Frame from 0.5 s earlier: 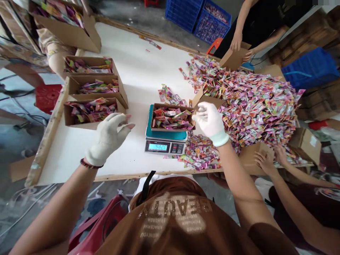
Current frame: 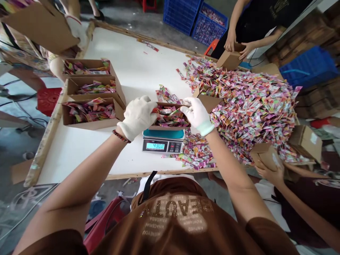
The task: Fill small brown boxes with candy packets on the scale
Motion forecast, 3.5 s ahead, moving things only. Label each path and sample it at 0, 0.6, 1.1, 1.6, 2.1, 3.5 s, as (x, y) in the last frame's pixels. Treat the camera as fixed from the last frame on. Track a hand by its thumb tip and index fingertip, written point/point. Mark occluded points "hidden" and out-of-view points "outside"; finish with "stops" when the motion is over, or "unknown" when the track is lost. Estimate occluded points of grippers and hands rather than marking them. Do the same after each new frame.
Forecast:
few pink candy packets: (156, 110) (194, 117) hidden hidden hidden hidden
few pink candy packets: hidden hidden (162, 117) (187, 111) hidden hidden
left hand: (156, 112)/(154, 110) (192, 108)/(192, 112) (156, 113)/(155, 115) (184, 108)/(186, 104) (156, 111)/(154, 114) (157, 113)/(154, 110)
right hand: (180, 108)/(182, 102) (198, 113)/(195, 118) (163, 129)/(164, 122) (192, 111)/(186, 113) (194, 123)/(192, 120) (186, 125)/(185, 123)

